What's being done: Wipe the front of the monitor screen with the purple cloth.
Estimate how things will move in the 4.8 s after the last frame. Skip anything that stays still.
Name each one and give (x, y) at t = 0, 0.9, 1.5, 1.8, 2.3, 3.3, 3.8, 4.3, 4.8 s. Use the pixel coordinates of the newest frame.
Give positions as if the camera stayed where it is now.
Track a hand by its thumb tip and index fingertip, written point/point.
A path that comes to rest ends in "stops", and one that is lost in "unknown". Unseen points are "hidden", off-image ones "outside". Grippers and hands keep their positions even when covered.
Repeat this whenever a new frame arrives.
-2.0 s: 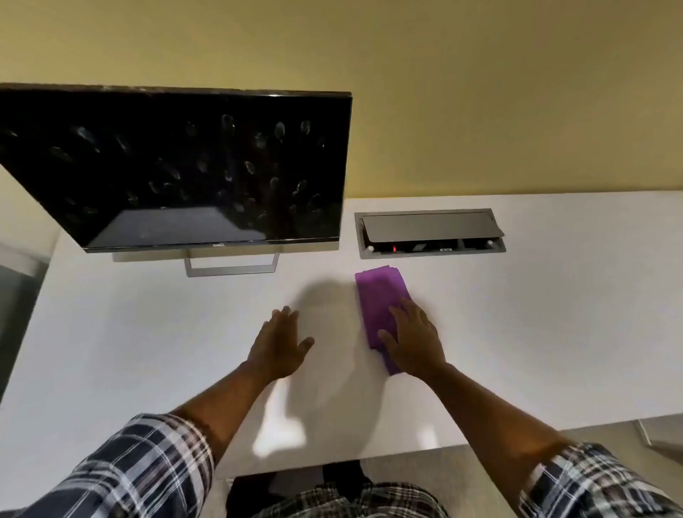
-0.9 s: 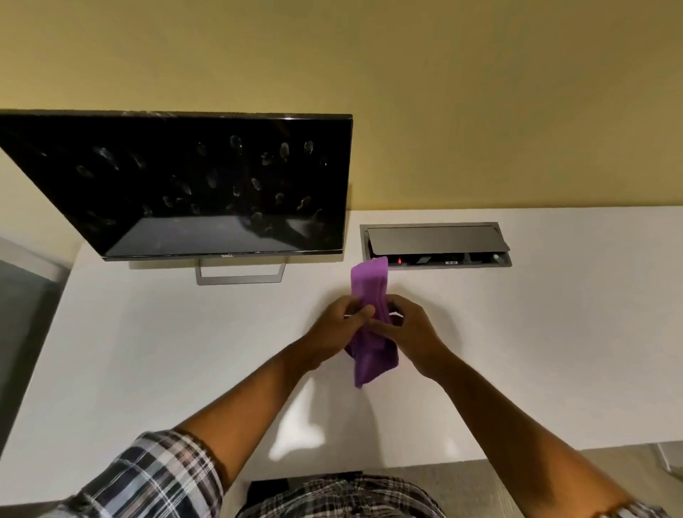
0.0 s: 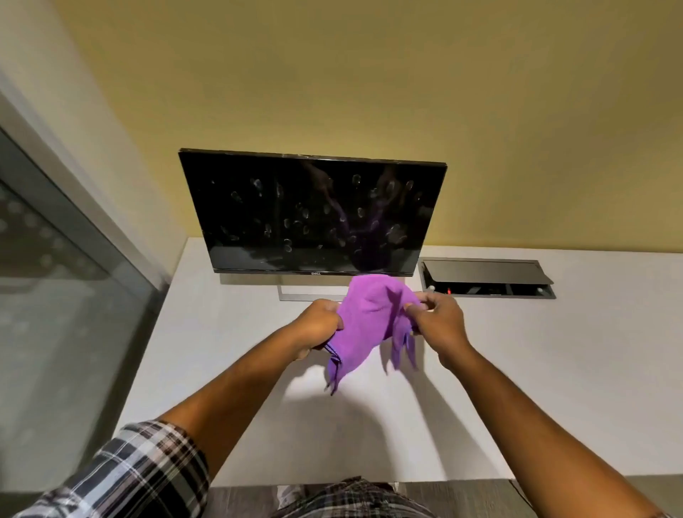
purple cloth: (370, 318) (331, 352) (349, 318) (349, 320) (330, 290) (323, 272) (357, 279) (442, 223) (434, 186)
left hand: (335, 327)/(345, 330) (326, 324)/(347, 325) (303, 274)/(313, 276) (310, 299)/(294, 280) (304, 300)/(291, 269) (320, 273)/(317, 255) (310, 249)/(352, 272) (344, 156)/(342, 147) (351, 158)/(358, 153)
right hand: (409, 307)/(405, 311) (358, 315)/(343, 275) (383, 279)/(374, 270) (381, 308)/(391, 256) (359, 312)/(360, 280) (328, 276)/(319, 276) (342, 281)/(354, 269) (444, 233)/(456, 212) (429, 207)/(451, 174)

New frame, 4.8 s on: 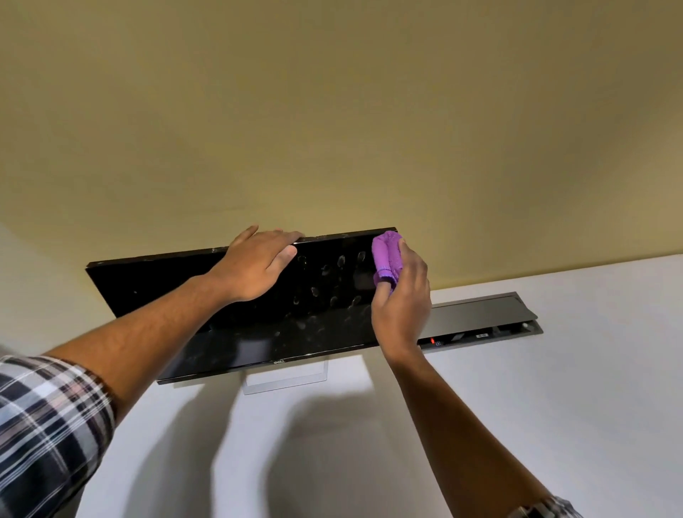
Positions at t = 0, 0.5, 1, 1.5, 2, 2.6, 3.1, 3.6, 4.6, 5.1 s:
purple cloth: (387, 257) (369, 258) (365, 260) (371, 271) (370, 320) (368, 348) (378, 252) (378, 326) (342, 257) (339, 294)
right hand: (386, 281)/(403, 244) (373, 289)/(373, 243) (380, 274)/(360, 244) (384, 282)/(365, 263) (383, 346)/(364, 316) (381, 365)/(365, 339) (389, 280)/(373, 242) (385, 352)/(370, 320) (351, 272)/(334, 243) (341, 317)/(329, 286)

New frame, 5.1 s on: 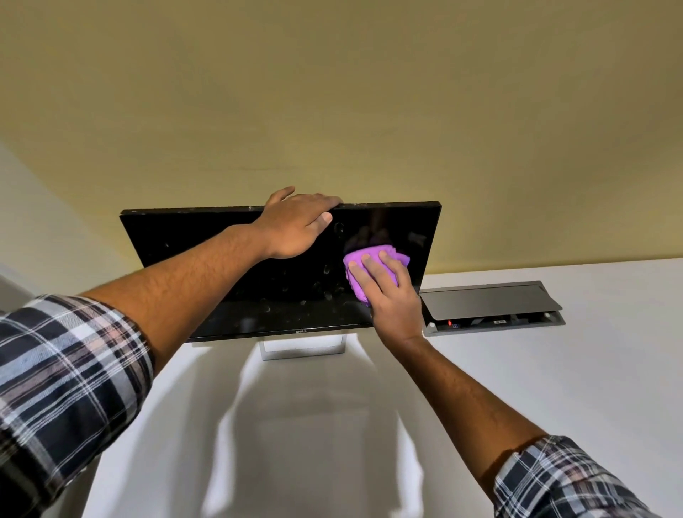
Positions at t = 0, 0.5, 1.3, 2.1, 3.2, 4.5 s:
purple cloth: (371, 269) (365, 328) (352, 240) (335, 300) (302, 286) (281, 272)
left hand: (324, 211)/(336, 198) (326, 211)/(337, 198) (284, 207)/(293, 192) (276, 208)/(288, 200) (253, 210)/(273, 202) (252, 207)/(273, 203)
right hand: (370, 292)/(363, 260) (368, 341)/(356, 324) (377, 263)/(353, 227) (342, 316)/(323, 295) (317, 314)/(302, 266) (295, 296)/(276, 259)

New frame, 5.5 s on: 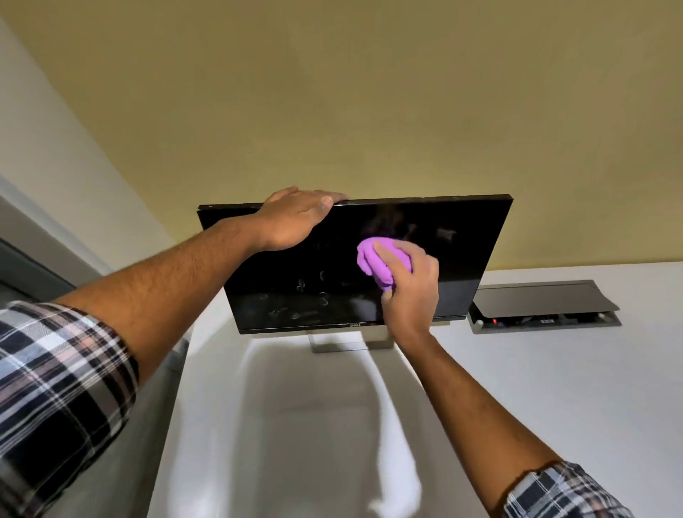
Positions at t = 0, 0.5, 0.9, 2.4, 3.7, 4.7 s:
purple cloth: (381, 260) (390, 277) (372, 302) (427, 336) (432, 327) (456, 321)
left hand: (325, 195)/(342, 196) (328, 198)/(344, 198) (328, 200)/(344, 195) (338, 207)/(344, 197) (356, 210)/(368, 194) (356, 210)/(367, 195)
right hand: (396, 291)/(380, 247) (401, 301)/(393, 262) (385, 323)/(370, 291) (427, 339)/(445, 335) (432, 331)/(451, 320) (444, 334)/(472, 315)

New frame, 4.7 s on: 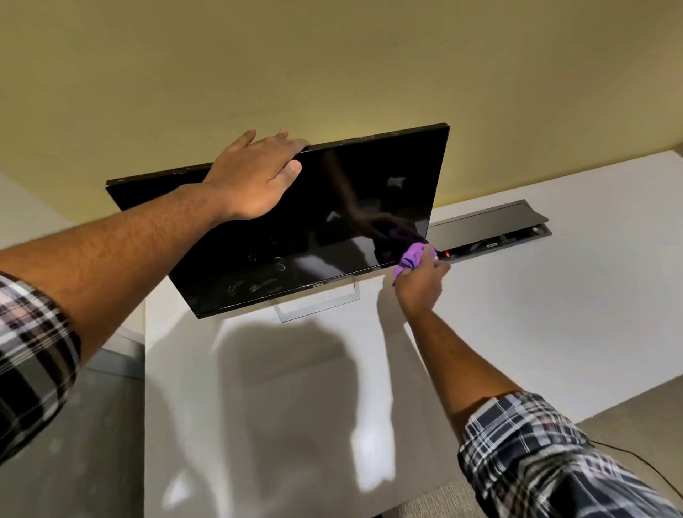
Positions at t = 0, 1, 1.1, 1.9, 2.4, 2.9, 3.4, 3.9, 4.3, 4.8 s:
purple cloth: (413, 260) (339, 288) (327, 292) (352, 280) (284, 300) (205, 331) (243, 326) (329, 203) (332, 187) (251, 186)
left hand: (292, 159)/(301, 142) (294, 162)/(302, 142) (294, 163)/(302, 144) (245, 159)/(240, 123) (169, 174)/(171, 154) (165, 175)/(170, 158) (147, 162)/(149, 141) (117, 180)/(133, 174) (116, 182)/(135, 168) (109, 183)/(140, 176)
right hand: (404, 274)/(426, 251) (338, 286)/(340, 286) (326, 305)/(325, 290) (359, 290)/(375, 267) (292, 309)/(306, 297) (220, 333)/(198, 343) (238, 323)/(251, 305) (341, 209)/(371, 189) (336, 199)/(345, 184) (239, 213)/(249, 170)

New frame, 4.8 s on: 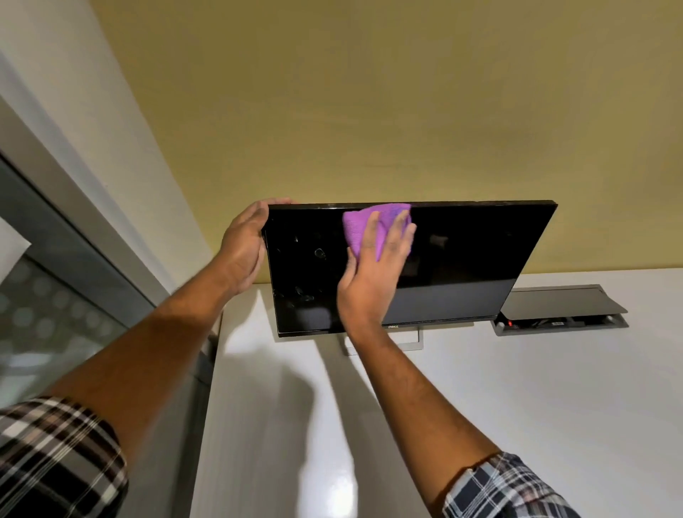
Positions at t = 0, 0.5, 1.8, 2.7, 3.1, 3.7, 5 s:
purple cloth: (376, 229) (403, 235) (288, 247) (299, 255) (308, 329) (333, 254) (366, 332)
right hand: (357, 249)/(379, 215) (390, 260)/(413, 221) (292, 271)/(267, 242) (305, 263)/(283, 244) (307, 343)/(284, 329) (341, 259)/(316, 247) (345, 367)/(340, 347)

